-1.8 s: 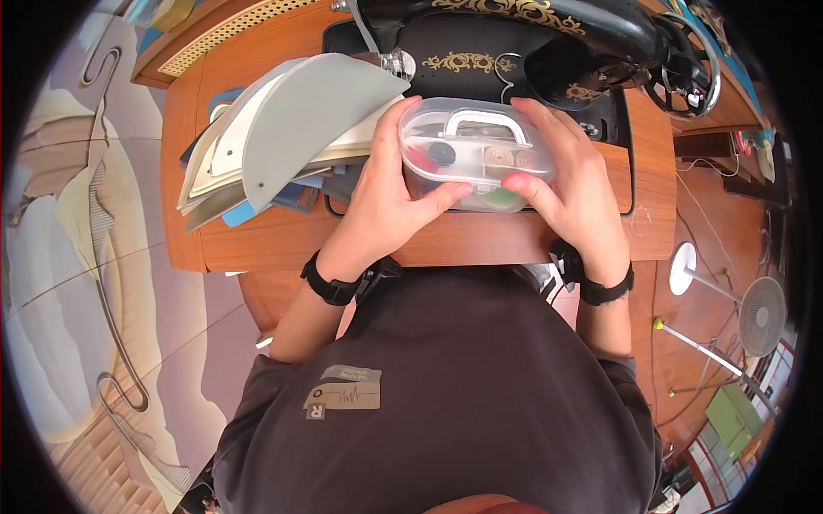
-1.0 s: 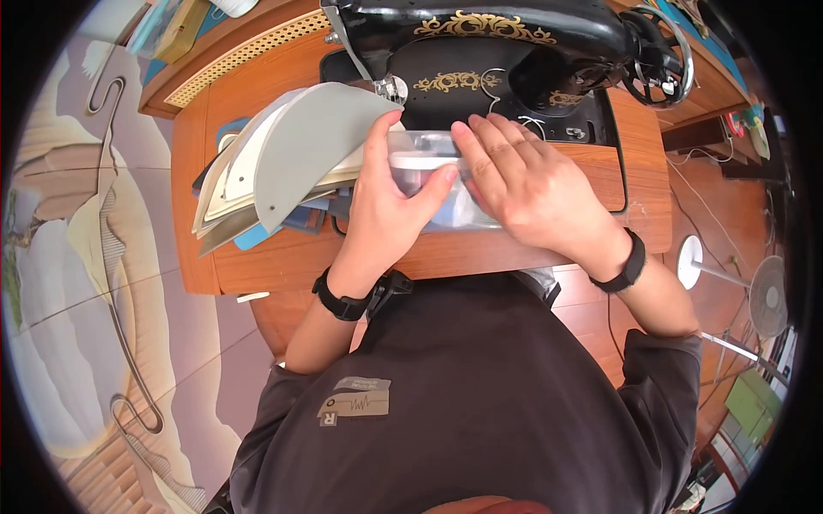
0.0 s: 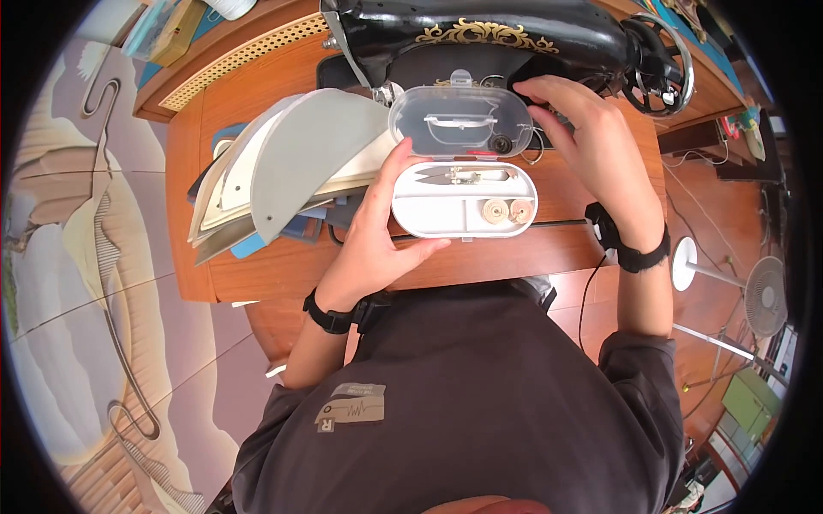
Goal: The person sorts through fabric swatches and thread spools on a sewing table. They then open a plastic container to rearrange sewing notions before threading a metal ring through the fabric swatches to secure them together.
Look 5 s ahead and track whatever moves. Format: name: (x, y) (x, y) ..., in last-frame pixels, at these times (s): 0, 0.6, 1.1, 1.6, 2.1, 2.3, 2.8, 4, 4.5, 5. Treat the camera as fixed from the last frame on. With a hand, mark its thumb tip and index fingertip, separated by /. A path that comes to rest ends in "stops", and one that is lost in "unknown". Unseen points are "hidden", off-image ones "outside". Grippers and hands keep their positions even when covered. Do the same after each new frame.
red needle threader: (482, 154) (474, 152) (488, 153) (493, 134) (526, 157) (499, 156) stops
black round button: (502, 144) hidden hidden hidden (535, 172) (522, 163) hidden (525, 164) stops
metal thread snips: (465, 176) (456, 175) (472, 176) (470, 180) (463, 178) (462, 177) (475, 181) (571, 157) (546, 154) (542, 160)
left hand: (439, 241)/(404, 139) (442, 240)/(422, 151) (441, 240)/(442, 179) (441, 243)/(440, 181) (439, 240)/(433, 168) (438, 243)/(432, 170) (440, 244)/(440, 181) (431, 242)/(415, 157) (429, 240)/(404, 158) (435, 242)/(409, 160)
right hand: (539, 109)/(527, 86) (502, 160)/(485, 146) (505, 158)/(501, 146) (508, 130)/(504, 122) (538, 165)/(536, 157) (534, 161)/(531, 144) (519, 185)/(513, 167) (597, 182)/(593, 172) (578, 175)/(578, 165) (496, 197)/(489, 179)

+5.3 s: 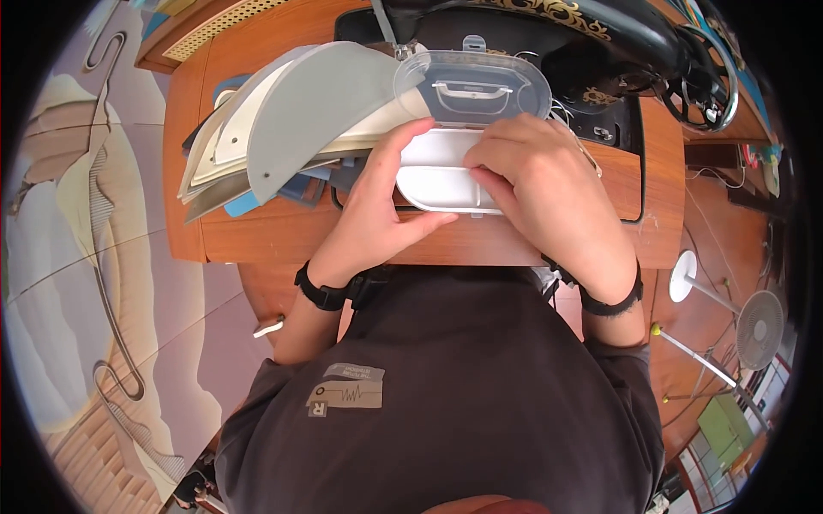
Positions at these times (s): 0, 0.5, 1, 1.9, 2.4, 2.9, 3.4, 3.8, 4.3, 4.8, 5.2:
clear plastic box with hinged lid: (469, 128) (469, 124) (470, 138) (477, 137) (472, 139) (479, 136) (484, 139) (480, 149) (455, 155) (446, 138) (451, 137)
white oval divider tray: (450, 171) (453, 167) (561, 110) (600, 163) (594, 166) stops
pink thread spool: hidden hidden (453, 145) (460, 141) (455, 144) (458, 188) (460, 207) (457, 211) hidden hidden hidden
blue thread spool: hidden hidden (438, 181) (445, 179) (443, 179) (431, 183) (439, 186) (441, 192) (435, 196) (416, 187) (417, 196)
white thread spool: hidden hidden (438, 157) (445, 156) (443, 157) (443, 158) (445, 163) (445, 169) (424, 178) (436, 169) (445, 163)
round green needle case: hidden hidden (495, 178) (500, 176) (498, 175) (493, 158) (497, 164) (503, 170) (489, 177) (483, 163) (489, 164)
left hand: (444, 218)/(427, 123) (452, 216)/(416, 111) (453, 219)/(419, 112) (445, 217)/(430, 121) (439, 221)/(423, 130) (439, 221)/(436, 141) (442, 223)/(443, 144) (439, 229)/(429, 154) (432, 242)/(392, 171) (434, 234)/(378, 152) (429, 233)/(395, 154)
right hand: (486, 174)/(486, 162) (475, 169)/(478, 158) (583, 117)/(592, 107) (608, 171)/(613, 165) (581, 173)/(585, 156) (479, 210)/(482, 185) (473, 222)/(485, 204) (458, 239)/(461, 179) (419, 260)/(430, 220) (409, 246)/(423, 230) (421, 240)/(419, 227)

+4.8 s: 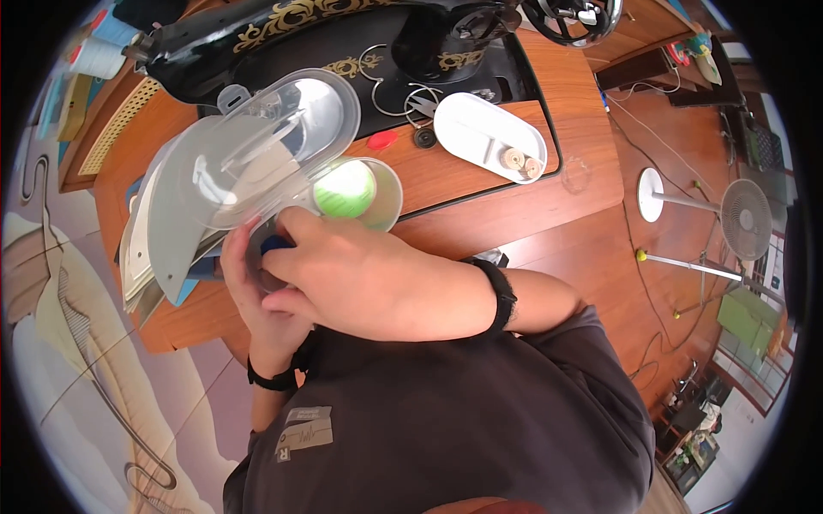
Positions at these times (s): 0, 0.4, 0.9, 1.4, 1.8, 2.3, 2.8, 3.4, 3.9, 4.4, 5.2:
clear plastic box with hinged lid: (298, 180) (305, 175) (287, 189) (280, 195) (290, 186) (272, 191) (274, 189) (280, 190) (244, 220) (203, 246) (167, 257)
blue thread spool: (275, 245) (279, 253) (386, 103) (321, 111) stops
white thread spool: (296, 217) (304, 206) (287, 228) (281, 232) (276, 225) (376, 100) (356, 92) stops
round green needle case: (345, 188) (352, 186) (325, 203) (315, 208) (316, 188) (304, 202) (287, 198) (322, 175) (353, 156) (344, 160) (332, 161)
left hand: (326, 273)/(239, 224) (325, 271)/(256, 218) (314, 273)/(241, 220) (311, 275)/(239, 225) (318, 271)/(250, 222) (299, 272)/(220, 227) (308, 271)/(233, 227) (303, 273)/(230, 224) (282, 290)/(187, 265) (259, 324)/(145, 315) (200, 349)/(117, 333)
right hand: (287, 301)/(300, 280) (299, 290)/(298, 277) (408, 121)/(406, 100) (372, 137)/(348, 106) (306, 281)/(290, 237) (380, 134)/(381, 103) (329, 230)/(279, 218) (348, 228)/(323, 225) (384, 128)/(375, 113) (357, 142)/(360, 131) (426, 122)/(421, 99)

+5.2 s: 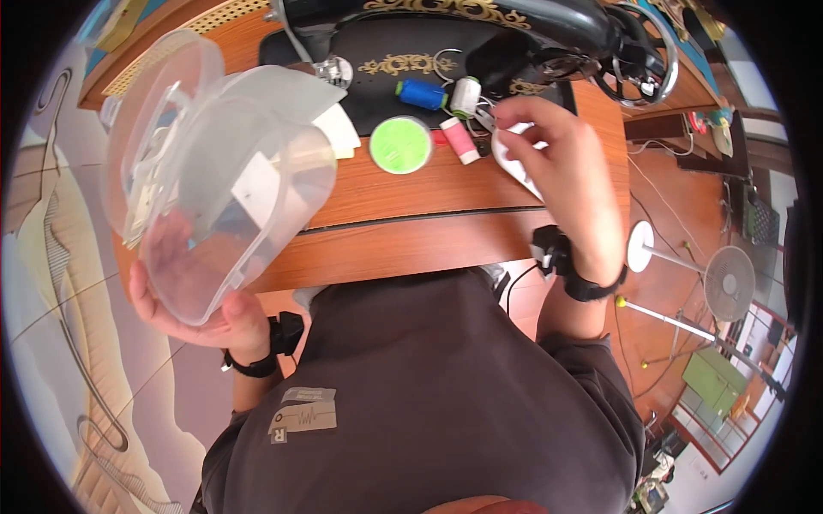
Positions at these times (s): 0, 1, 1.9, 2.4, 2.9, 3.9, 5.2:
clear plastic box with hinged lid: (219, 186) (232, 176) (253, 156) (229, 154) (230, 157) (246, 158) (400, 250)
pinkish thread bobbin: hidden (554, 191) (531, 175) (545, 179) (436, 179) stops
cream thread bobbin: (530, 178) (530, 178) (530, 178) (530, 178) (507, 181) (470, 186) hidden
left hand: (238, 298)/(123, 262) (262, 274)/(145, 248) (307, 232)/(226, 254) (284, 244)/(174, 255) (295, 247)/(178, 252) (301, 280)/(173, 256) (361, 339)/(307, 233)
right hand: (503, 135)/(503, 114) (547, 197)/(555, 182) (536, 189)/(543, 180) (542, 187)/(548, 172) (480, 187)/(475, 164) (479, 192)/(487, 181) (445, 329)/(467, 257)

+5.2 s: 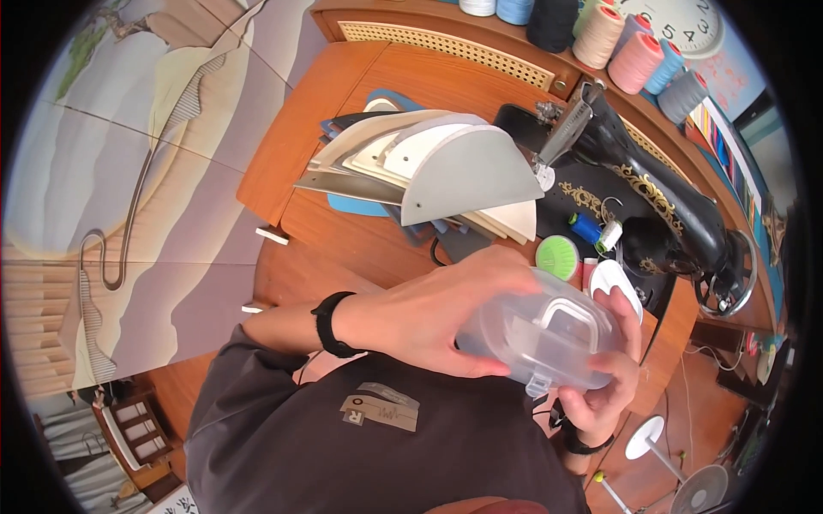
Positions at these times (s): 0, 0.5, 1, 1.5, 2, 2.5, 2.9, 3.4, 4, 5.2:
clear plastic box with hinged lid: (543, 332) (435, 59) (446, 58) stops
stack of grey, cream and beige fabric swatches: (437, 170) (437, 170) (437, 170) (437, 170) (437, 170) (422, 159) (438, 157) (511, 142) (565, 149) (535, 139)
stack of black, blue and brown fabric swatches: (431, 231) (431, 231) (431, 231) (431, 231) (431, 231) (431, 231) (431, 231) (431, 231) (401, 168) (424, 91)
left hand: (492, 373)/(545, 292) (388, 102)/outside (422, 63)/(426, 21) (398, 58)/(413, 4) (344, 183)/(335, 128) (327, 159)/(333, 123) (378, 180)/(374, 117) (453, 233)/(449, 140) (335, 152)/(317, 143) (440, 169)/(392, 80)
right hand: (545, 395)/(586, 357) (550, 416)/(635, 322) (543, 397)/(596, 324) (538, 376)/(568, 317) (521, 338)/(521, 277) (466, 188)/(474, 159) (428, 213)/(451, 142) (491, 206)/(499, 172) (557, 190)/(567, 171) (499, 169)/(510, 140)

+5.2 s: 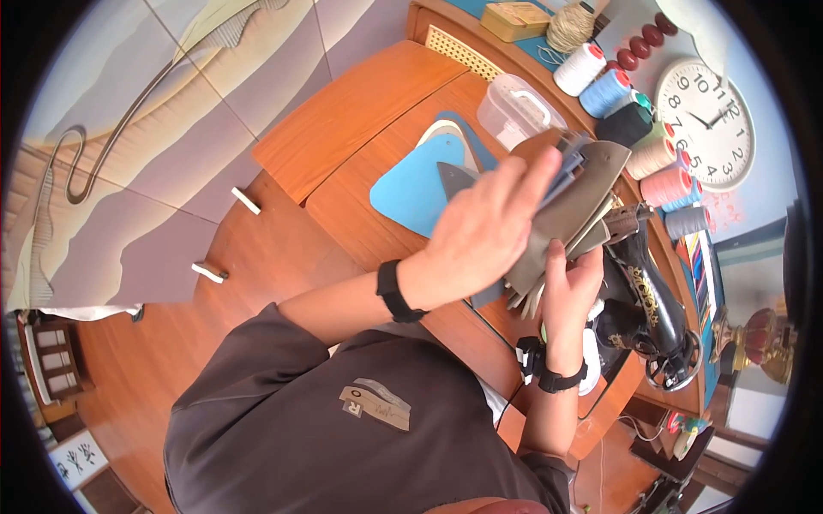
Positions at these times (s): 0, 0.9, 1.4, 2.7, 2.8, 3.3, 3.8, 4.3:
stack of grey, cream and beige fabric swatches: (572, 218) (584, 218) (558, 225) (490, 199) (488, 197) (458, 181) (529, 300) (544, 317)
stack of black, blue and brown fabric swatches: (556, 167) (464, 191) (455, 162) stops
left hand: (519, 225)/(546, 149) (443, 191)/(414, 134) (491, 212)/(538, 181) (538, 248)/(533, 195) (529, 250)/(522, 190) (449, 169)/(449, 137) (541, 308)/(554, 271) (551, 342)/(600, 306)
right hand: (558, 242)/(571, 221) (588, 252)/(599, 233) (567, 261)/(575, 239) (521, 264)/(525, 233) (523, 269)/(534, 221) (561, 368)/(573, 344) (571, 411)/(610, 333) (558, 329)/(629, 305)

